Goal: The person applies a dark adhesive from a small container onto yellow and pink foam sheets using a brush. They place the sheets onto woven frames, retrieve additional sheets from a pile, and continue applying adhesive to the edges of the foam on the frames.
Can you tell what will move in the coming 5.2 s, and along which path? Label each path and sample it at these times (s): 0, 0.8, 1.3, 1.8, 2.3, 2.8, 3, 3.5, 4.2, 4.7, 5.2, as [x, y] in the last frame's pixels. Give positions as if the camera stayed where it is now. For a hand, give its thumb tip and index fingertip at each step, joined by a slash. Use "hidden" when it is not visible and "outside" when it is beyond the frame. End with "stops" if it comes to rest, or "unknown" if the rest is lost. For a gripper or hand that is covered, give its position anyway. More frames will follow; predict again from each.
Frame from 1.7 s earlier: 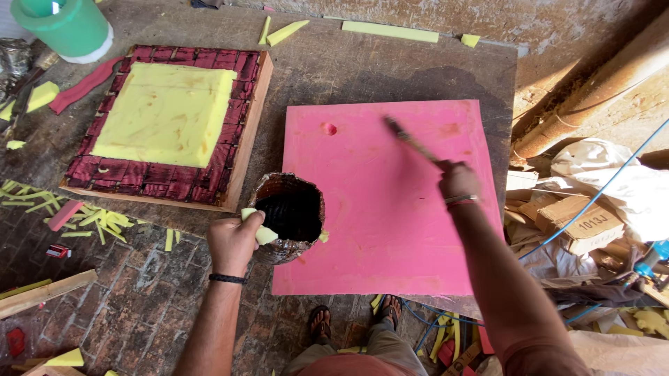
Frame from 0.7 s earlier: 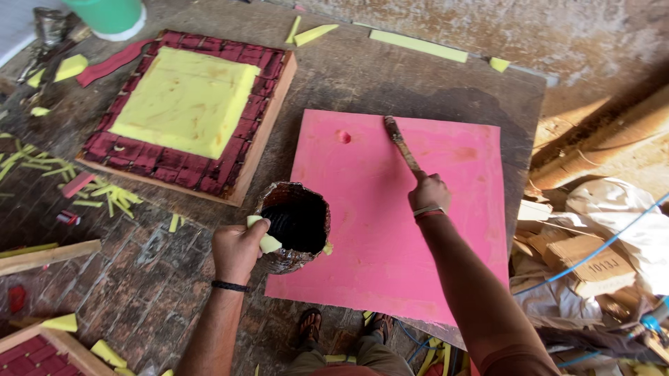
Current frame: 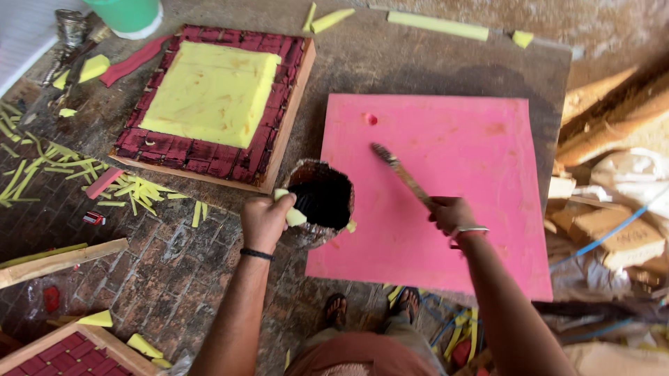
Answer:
glue-crusted adhesive can: [317, 203] [317, 218] [242, 222] [64, 210] outside [4, 116] [30, 99] [53, 94] [56, 89] stops
wooden-handled glue brush: [403, 175] [438, 270] [276, 222] [36, 189] outside outside [7, 61] [35, 69] [38, 61] stops
left hand: [290, 195]/[289, 214] [305, 198]/[302, 217] [240, 205]/[241, 227] [101, 207]/[112, 222] [36, 183]/[45, 195] [42, 135]/[49, 146] [66, 118]/[73, 130] [86, 112]/[94, 130] [127, 158]/[143, 163] [151, 192]/[153, 180] [147, 196]/[155, 185]
right hand: [429, 203]/[423, 199] [468, 314]/[472, 297] [337, 205]/[329, 196] [121, 219]/[106, 213] [134, 164]/[130, 159] [108, 130]/[109, 124] [115, 134]/[118, 126] [101, 177]/[111, 172] [188, 227]/[199, 222] [276, 227]/[294, 219] [275, 211]/[302, 199]

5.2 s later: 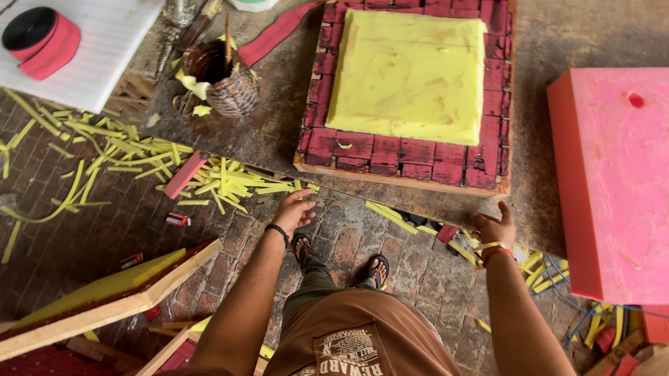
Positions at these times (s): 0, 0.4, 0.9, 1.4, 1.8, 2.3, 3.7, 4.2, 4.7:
square wooden frame with red webbing and yellow foam: [408, 89] [408, 89] [408, 89] [408, 89] [412, 86] [402, 139] outside outside [208, 342]
left hand: [313, 201]/[312, 187] [313, 196]/[298, 176] [314, 187]/[287, 162] [316, 191]/[297, 169] [290, 168]/[306, 161] [265, 196]/[298, 172] outside outside outside
right hand: [474, 211]/[501, 195] [458, 210]/[489, 196] [461, 207]/[498, 195] [472, 210]/[500, 194] [547, 202]/[528, 188] [576, 211]/[527, 187] [235, 285]/[224, 314] [195, 345]/[199, 346] [204, 331]/[210, 327]

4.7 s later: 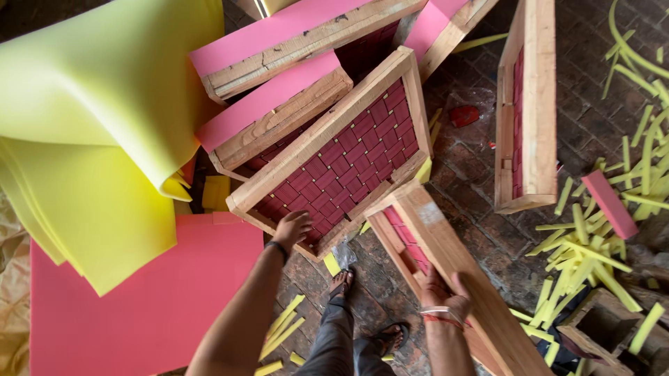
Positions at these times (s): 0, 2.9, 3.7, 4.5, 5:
square wooden frame with red webbing and yellow foam: [450, 282] [364, 120] [366, 127] stops
long rectangular wooden frame with red webbing and yellow foam: [334, 157] [187, 327] [156, 286] hidden hidden
left hand: [311, 213]/[311, 210] outside [211, 264]/[217, 269] outside outside
right hand: [459, 274]/[452, 267] [341, 192]/[343, 186] [341, 244]/[338, 240] outside outside

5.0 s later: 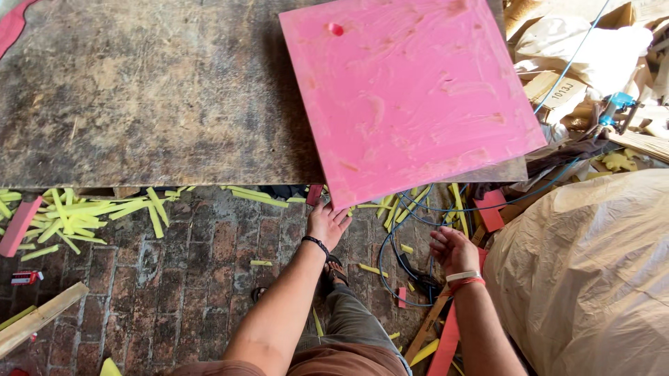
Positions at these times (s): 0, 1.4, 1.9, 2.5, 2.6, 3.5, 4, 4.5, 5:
thick pink foam block with a small hole: [410, 94] outside outside outside outside stops
left hand: [319, 192]/[344, 192] outside outside outside outside outside outside outside outside
right hand: [448, 227]/[443, 226] outside outside outside outside outside outside outside outside

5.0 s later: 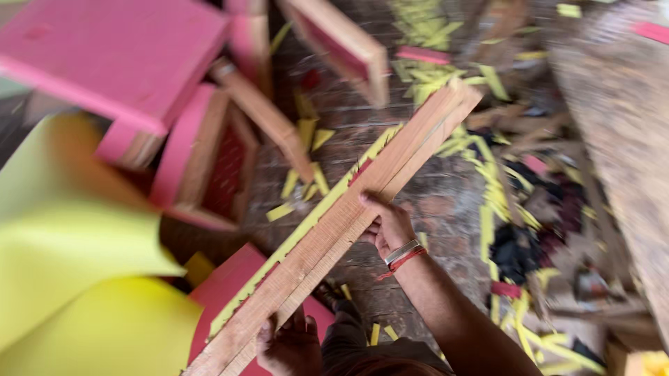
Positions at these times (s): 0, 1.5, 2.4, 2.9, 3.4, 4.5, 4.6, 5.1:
glue-crusted adhesive can: hidden [622, 14] [622, 14] [617, 35] outside outside outside outside
long rectangular wooden frame with red webbing and yellow foam: [334, 230] outside outside stops
left hand: [262, 321]/[272, 303] [613, 144]/[584, 150] [600, 12]/[582, 38] [597, 31]/[584, 39] [660, 21]/[636, 27] [653, 11]/[636, 20] [650, 10]/[632, 20] [658, 12]/[637, 22]
right hand: [365, 198]/[362, 200] [658, 261]/[611, 243] outside outside outside outside outside outside

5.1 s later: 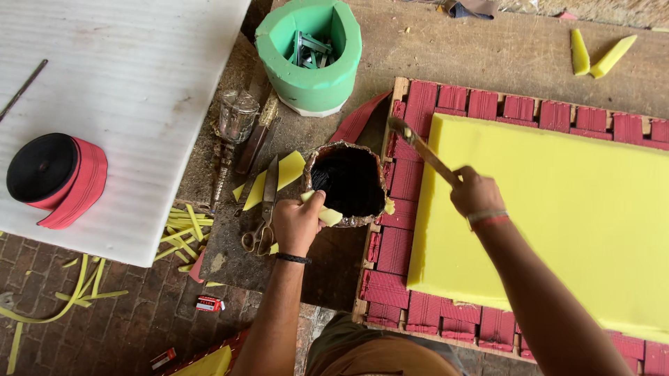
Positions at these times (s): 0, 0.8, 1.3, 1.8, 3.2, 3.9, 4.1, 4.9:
glue-crusted adhesive can: [346, 185] [363, 181] [362, 183] [381, 181] [468, 180] [471, 159] [467, 161] [496, 182]
wooden-handled glue brush: [428, 155] [429, 106] [462, 120] [440, 111] [590, 210] [539, 192] [567, 184] [602, 161]
left hand: [321, 193]/[322, 214] [337, 188]/[338, 208] [337, 189]/[336, 214] [353, 189]/[353, 207] [455, 177]/[433, 199] [447, 158]/[437, 184] [440, 158]/[432, 183] [465, 181]/[454, 203]
right hand: [455, 182]/[456, 178] [465, 132]/[462, 135] [478, 131]/[477, 131] [482, 134]/[474, 130] [664, 238]/[643, 208] [598, 235]/[585, 241] [623, 229]/[605, 236] [608, 191]/[599, 184]

